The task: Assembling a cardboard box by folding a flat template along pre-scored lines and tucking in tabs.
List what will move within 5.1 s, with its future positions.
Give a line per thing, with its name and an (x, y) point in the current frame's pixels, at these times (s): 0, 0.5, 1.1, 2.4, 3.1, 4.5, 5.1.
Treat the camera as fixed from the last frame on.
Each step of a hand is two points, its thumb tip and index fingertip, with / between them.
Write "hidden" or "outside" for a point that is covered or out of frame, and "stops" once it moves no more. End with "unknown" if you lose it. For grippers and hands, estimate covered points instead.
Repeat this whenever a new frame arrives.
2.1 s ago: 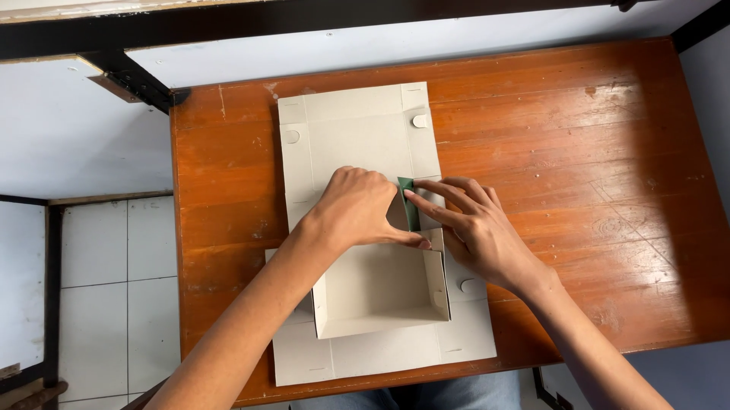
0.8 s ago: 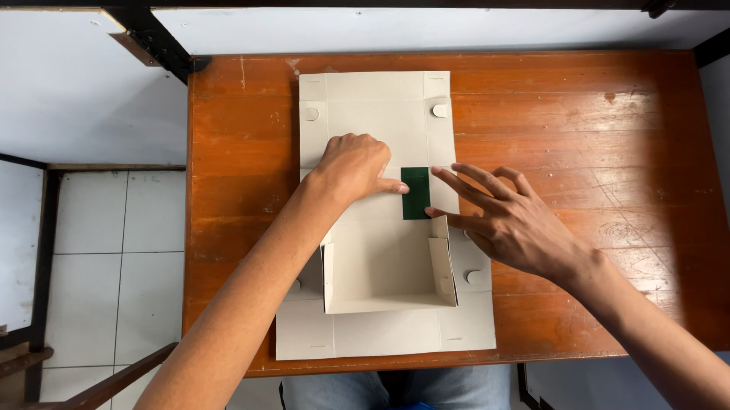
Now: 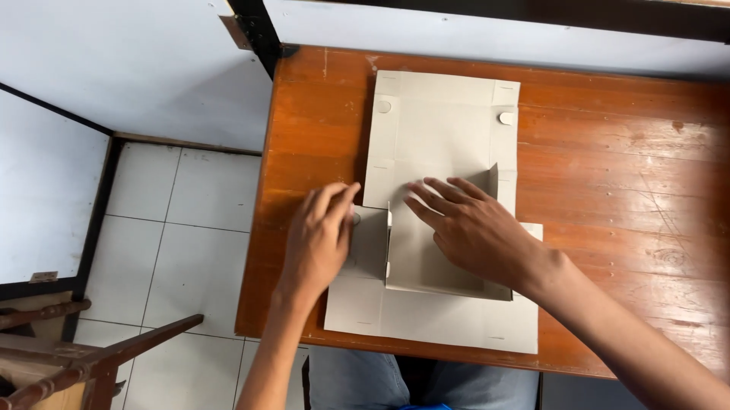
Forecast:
left hand: (347, 215)/(357, 188) (373, 218)/(401, 189) (358, 207)/(402, 190) (383, 159)/(381, 132) (382, 145)/(394, 100) (397, 155)/(411, 128) (407, 163)/(423, 143)
right hand: (441, 226)/(409, 203) (442, 236)/(404, 209) (437, 231)/(408, 219) (517, 176)/(521, 159) (513, 177)/(499, 140) (533, 236)/(524, 206) (508, 232)/(515, 193)

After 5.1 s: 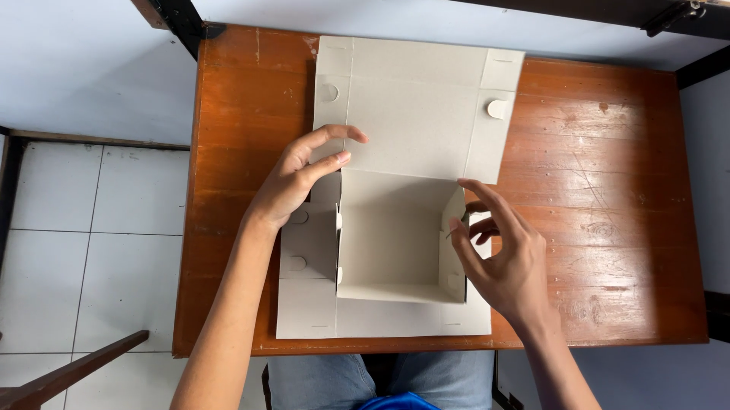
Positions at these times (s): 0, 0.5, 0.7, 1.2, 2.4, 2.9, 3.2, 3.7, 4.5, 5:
green and beige cardboard box: (404, 188) (394, 212) (390, 207) (393, 192) (398, 197) (396, 199) (395, 202) (399, 198) (401, 204) (404, 204)
left hand: (352, 157)/(368, 134) (349, 185)/(352, 133) (352, 184)/(334, 128) (345, 168)/(311, 116) (333, 249)/(331, 206) (339, 244)/(327, 192) (345, 238)/(324, 199) (458, 288)/(445, 199) (452, 277)/(463, 223) (453, 275)/(462, 215)
right hand: (459, 223)/(464, 182) (448, 239)/(449, 210) (444, 225)/(448, 204) (437, 272)/(451, 188) (444, 229)/(455, 202) (445, 230)/(452, 211) (448, 230)/(453, 217) (451, 233)/(454, 221) (476, 226)/(466, 240) (459, 219)/(464, 243)

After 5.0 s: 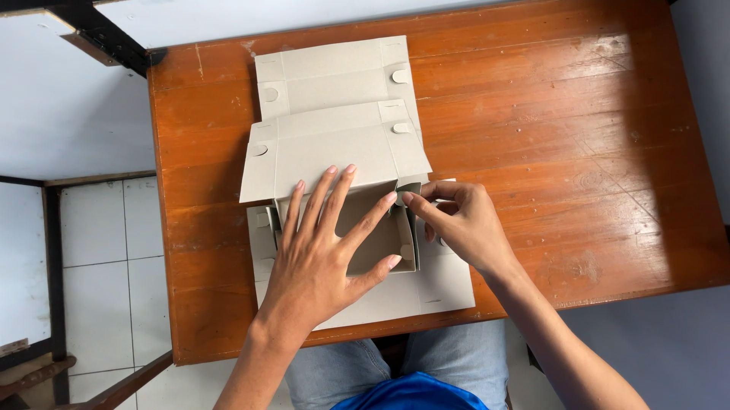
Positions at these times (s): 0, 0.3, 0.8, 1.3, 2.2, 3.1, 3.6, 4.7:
green and beige cardboard box: (340, 191) (341, 191) (341, 191) (342, 192) (344, 193) (339, 195) (340, 199) (334, 210)
left hand: (397, 254)/(394, 193) (397, 254)/(394, 193) (398, 254)/(398, 196) (376, 225)/(381, 208) (395, 213)/(387, 219) (378, 241)/(380, 235) (270, 252)/(284, 243) (279, 248)/(271, 209)
right hand: (405, 195)/(416, 219) (409, 196)/(421, 220) (407, 196)/(422, 223) (401, 195)/(416, 221) (408, 194)/(413, 226) (388, 217)/(413, 218) (408, 211)/(408, 224) (400, 210)/(427, 253)

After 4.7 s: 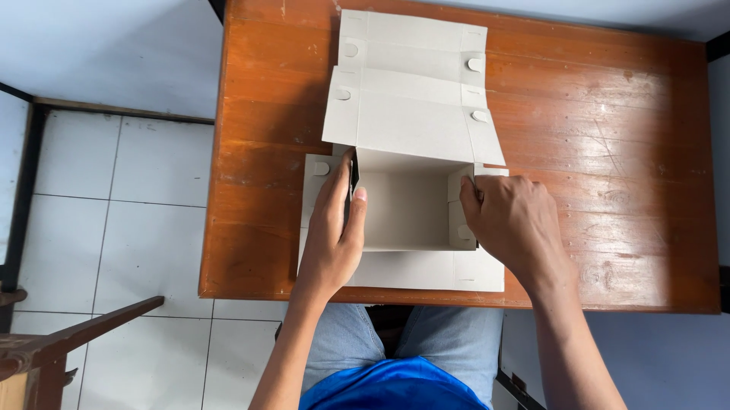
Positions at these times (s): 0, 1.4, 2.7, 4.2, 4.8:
green and beige cardboard box: (413, 165) (423, 158) (389, 159) (376, 163) (376, 165)
left hand: (361, 187)/(348, 152) (356, 164)/(356, 172) (320, 164)/(329, 183) (330, 171)/(332, 187) (333, 177)/(335, 189)
right hand: (468, 180)/(491, 223) (372, 183)/(364, 147) (365, 173)/(366, 173) (357, 169)/(354, 177) (346, 173)/(350, 174)

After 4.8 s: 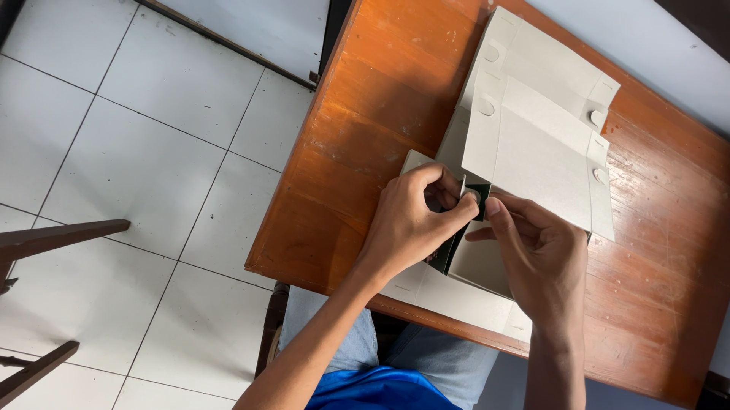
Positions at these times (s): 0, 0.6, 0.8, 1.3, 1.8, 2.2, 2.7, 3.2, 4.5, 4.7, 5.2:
green and beige cardboard box: (529, 205) (530, 204) (530, 203) (538, 197) (543, 203) (548, 207) (554, 208) (550, 215) (556, 210) (543, 207) (550, 217)
left hand: (477, 201)/(461, 210) (475, 201)/(460, 208) (473, 199)/(451, 212) (494, 201)/(463, 216) (480, 212)/(464, 209) (485, 203)/(472, 214) (486, 215)/(476, 225) (491, 214)/(477, 225) (495, 217)/(476, 220) (483, 215)/(460, 239) (487, 209)/(464, 245)
right hand: (488, 201)/(478, 198) (485, 210)/(482, 197) (484, 213)/(482, 199) (486, 206)/(482, 200) (487, 213)/(480, 211) (495, 214)/(482, 224) (502, 217)/(486, 217) (589, 252)/(589, 276) (521, 229)/(507, 222) (606, 240)/(600, 258) (584, 258)/(584, 289)

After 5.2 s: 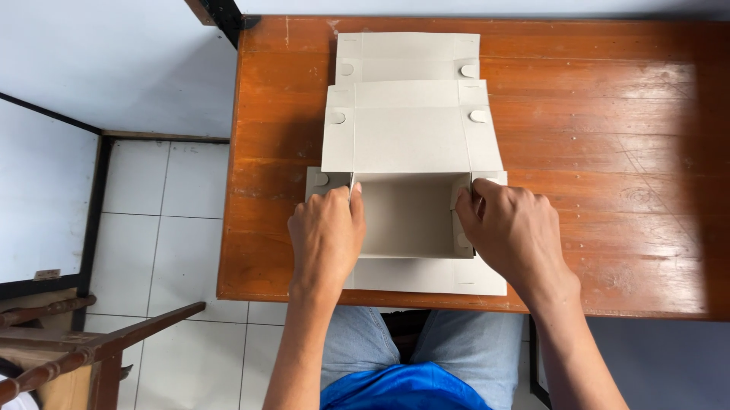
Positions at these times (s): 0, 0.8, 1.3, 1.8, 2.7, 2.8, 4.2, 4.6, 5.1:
left hand: (350, 188)/(349, 224) (351, 193)/(346, 227) (354, 192)/(341, 225) (349, 237)/(334, 268) (367, 156)/(347, 124) (369, 157)/(345, 127) (478, 109)/(459, 90) (483, 98)/(456, 79) (485, 101)/(468, 87)
right hand: (466, 197)/(482, 224) (469, 193)/(486, 233) (461, 196)/(484, 238) (470, 245)/(497, 273) (488, 160)/(509, 129) (484, 148)/(494, 122) (483, 132)/(478, 130) (469, 151)/(466, 164) (464, 166)/(468, 183)

